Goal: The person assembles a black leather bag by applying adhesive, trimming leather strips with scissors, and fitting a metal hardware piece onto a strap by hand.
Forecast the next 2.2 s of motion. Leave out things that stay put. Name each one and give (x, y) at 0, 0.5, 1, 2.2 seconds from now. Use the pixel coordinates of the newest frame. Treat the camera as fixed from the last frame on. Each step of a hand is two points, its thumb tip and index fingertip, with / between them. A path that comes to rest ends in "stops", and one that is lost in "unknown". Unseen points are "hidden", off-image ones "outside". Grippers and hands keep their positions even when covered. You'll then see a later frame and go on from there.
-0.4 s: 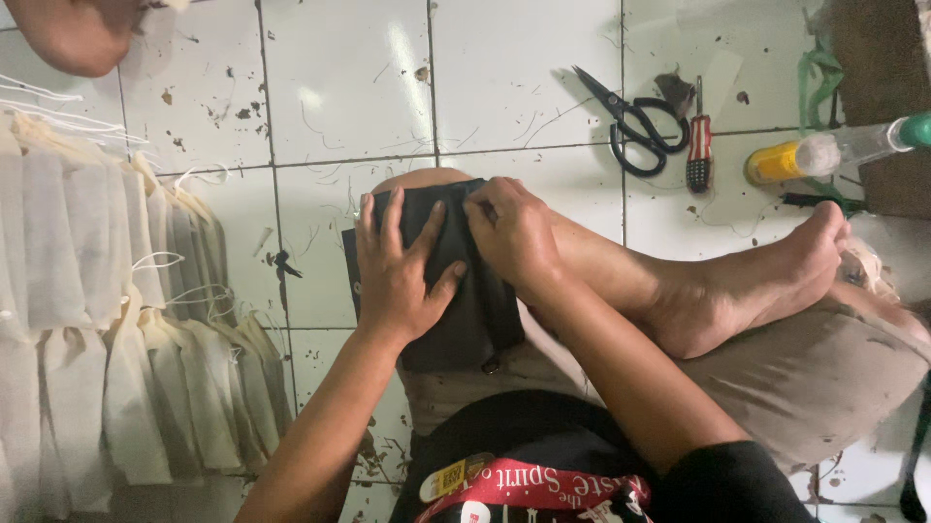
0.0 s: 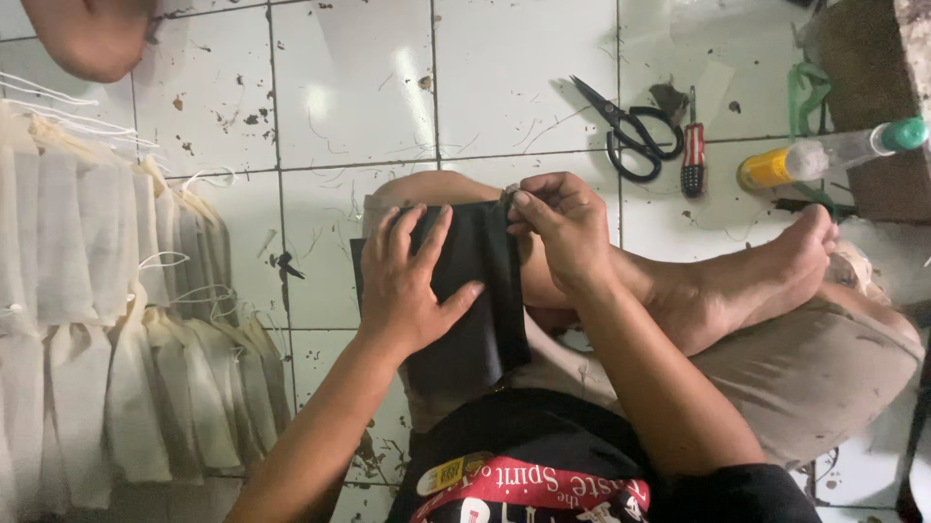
black leather bag: (451, 301) (471, 343) (488, 330) (500, 304)
small metal hardware piece: (511, 196) (538, 240) (565, 260) (593, 201)
left hand: (478, 297)/(453, 221) (523, 277)/(520, 257) (548, 262)/(543, 261) (468, 164)/(470, 206)
right hand: (520, 204)/(526, 194) (550, 248)/(551, 234) (572, 275)/(575, 259) (595, 224)/(596, 210)

